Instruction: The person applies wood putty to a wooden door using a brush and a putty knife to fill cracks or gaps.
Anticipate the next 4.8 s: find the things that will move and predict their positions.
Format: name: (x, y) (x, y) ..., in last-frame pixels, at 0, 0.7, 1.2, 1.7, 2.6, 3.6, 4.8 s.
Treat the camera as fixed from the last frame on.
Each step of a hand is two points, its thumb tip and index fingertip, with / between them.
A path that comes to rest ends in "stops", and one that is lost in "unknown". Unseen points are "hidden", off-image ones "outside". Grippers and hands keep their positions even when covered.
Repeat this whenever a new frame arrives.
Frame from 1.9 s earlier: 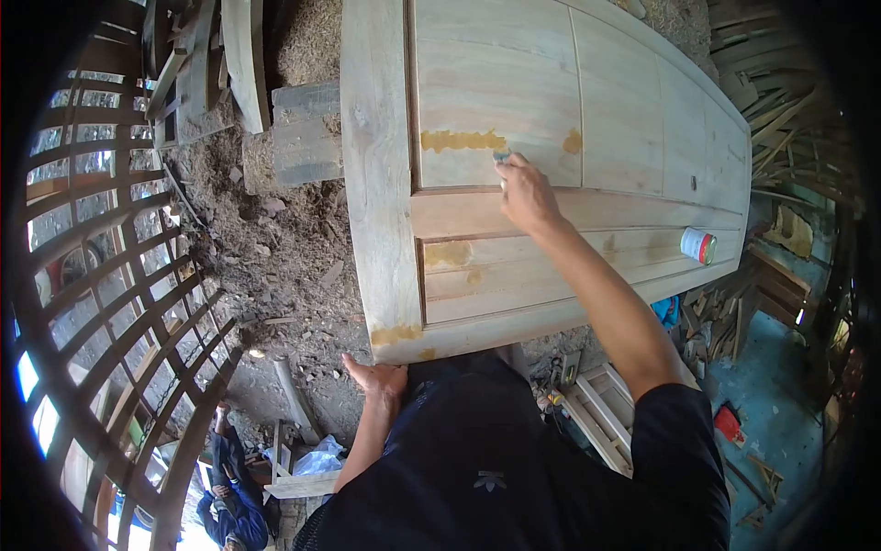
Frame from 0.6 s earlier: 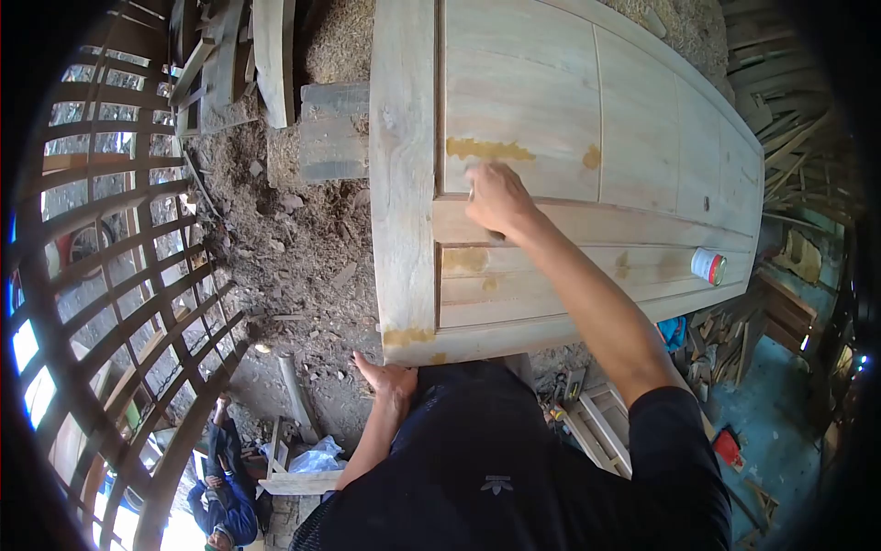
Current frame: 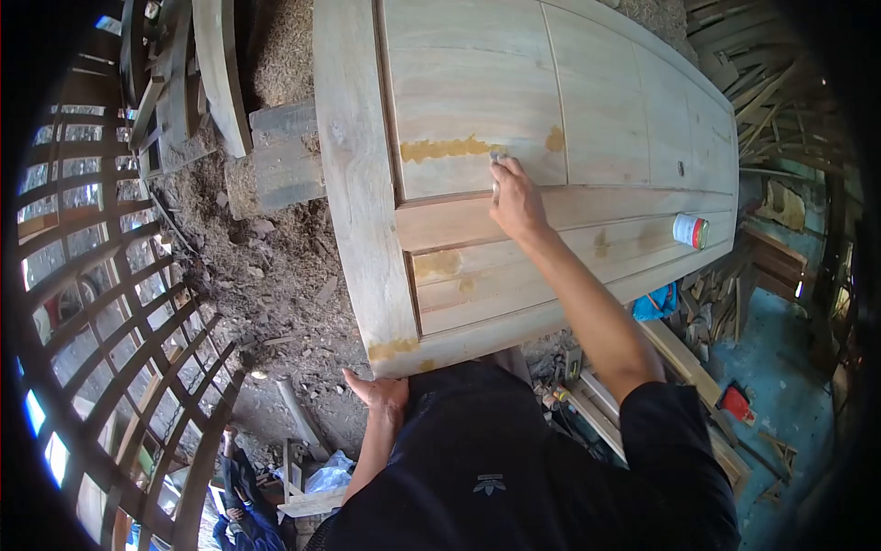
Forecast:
putty knife with wooden handle: (496, 174) (527, 181) (623, 255) (686, 314) (682, 320) (694, 265) (690, 268)
round metal can lid: (702, 234) (702, 234) (702, 234) (702, 234) (691, 250) (642, 247) (637, 273)
red and white putty can: (690, 230) (690, 230) (690, 230) (690, 230) (689, 250) (686, 263) (686, 263)
left hand: (341, 369)/(382, 347) (340, 369)/(381, 346) (347, 379)/(369, 338) (640, 258)/(618, 231) (687, 270)/(702, 244) (673, 255)/(645, 232) (665, 291)/(644, 257)
right hand: (499, 187)/(493, 167) (536, 181)/(522, 168) (622, 253)/(607, 225) (692, 313)/(684, 301) (689, 316)/(684, 308) (699, 266)/(697, 260) (690, 275)/(696, 270)

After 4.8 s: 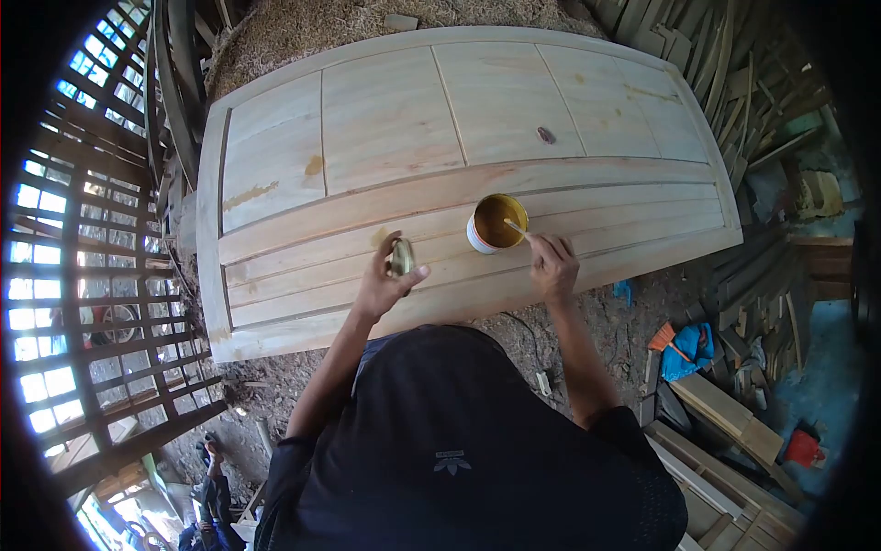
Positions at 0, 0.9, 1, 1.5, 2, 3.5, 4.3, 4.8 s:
putty knife with wooden handle: (526, 236) (546, 246) (521, 233) (284, 205) (268, 177) (264, 191) (264, 186) (259, 193)
round metal can lid: (401, 258) (515, 226) (501, 215) stops
left hand: (423, 266)/(394, 233) (522, 262)/(522, 198) (491, 261)/(480, 197) (201, 349)/(194, 354) (208, 365)/(230, 349) stops
right hand: (541, 248)/(532, 233) (558, 241)/(541, 222) (533, 227)/(515, 214) (283, 212)/(281, 203) (267, 180)/(269, 174) (262, 198)/(266, 195) (262, 187)/(264, 181) (259, 196)/(259, 195)

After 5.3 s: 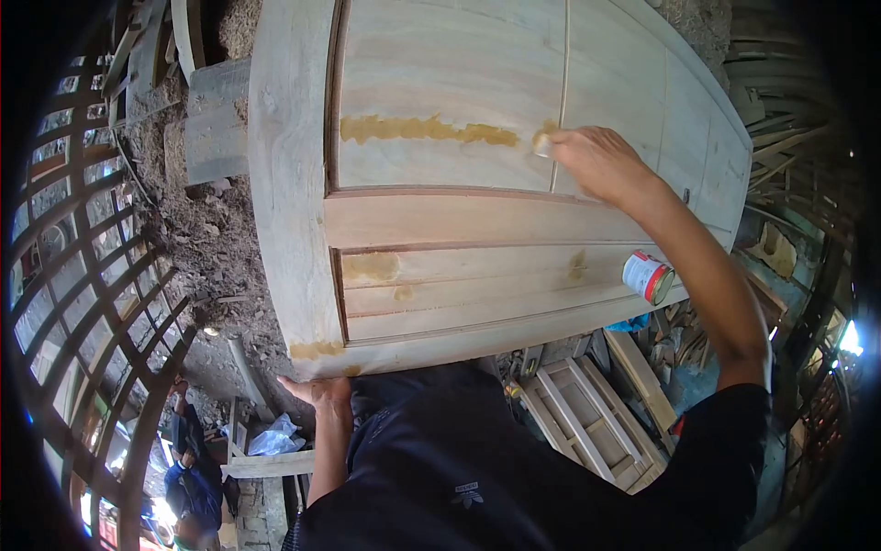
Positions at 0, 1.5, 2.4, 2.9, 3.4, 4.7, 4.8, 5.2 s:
putty knife with wooden handle: (545, 146) (544, 160) (550, 158) (521, 143) (512, 145) (452, 155) (460, 187) (464, 152)
right hand: (589, 161)/(571, 158) (540, 170)/(537, 161) (549, 158)/(548, 156) (532, 159)/(520, 134) (528, 153)/(519, 143) (458, 163)/(456, 149) (463, 181)/(462, 167) (468, 172)/(464, 171)

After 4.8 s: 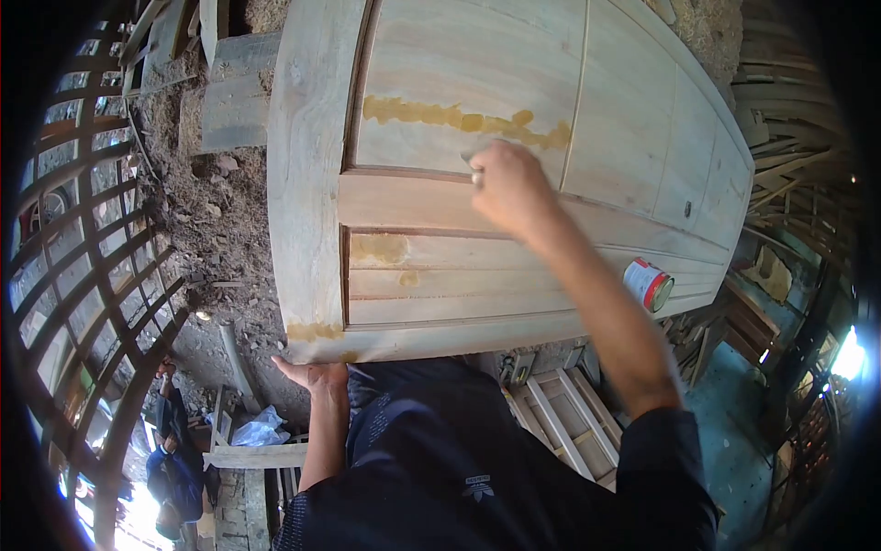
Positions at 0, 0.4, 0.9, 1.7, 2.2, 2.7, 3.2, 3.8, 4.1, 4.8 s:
putty knife with wooden handle: (476, 174) (484, 139) (462, 164) (393, 142) (379, 116) (387, 154) (362, 223) (312, 255) (315, 255) (311, 273)
left hand: (272, 359)/(297, 321) (271, 357)/(298, 320) (272, 358)/(297, 323) (274, 359)/(301, 323) (271, 358)/(304, 323) (263, 365)/(296, 329) (308, 283)/(316, 252) (339, 266)/(343, 237) (348, 264)/(345, 235) (304, 268)/(307, 255)
right hand: (480, 168)/(479, 155) (486, 158)/(482, 158) (473, 173)/(461, 162) (398, 142)/(394, 129) (431, 125)/(383, 114) (390, 153)/(390, 150) (355, 206)/(342, 189) (297, 281)/(292, 229) (305, 275)/(290, 242) (379, 123)/(355, 102)

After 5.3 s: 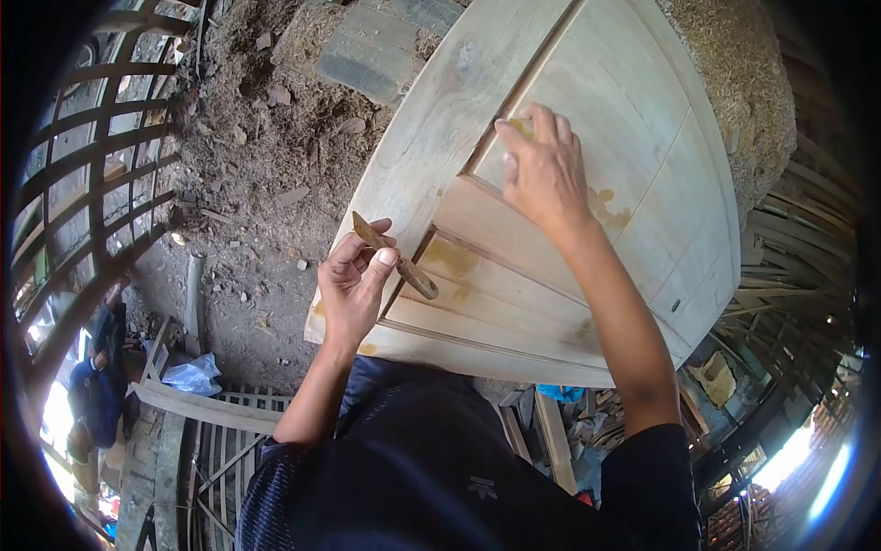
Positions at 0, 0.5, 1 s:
putty knife with wooden handle: (394, 256) (384, 252) (370, 250)
left hand: (393, 251)/(390, 232) (381, 248)/(378, 223) (364, 244)/(360, 220)
right hand: (516, 158)/(503, 127) (538, 128)/(516, 115) (535, 125)/(511, 119)

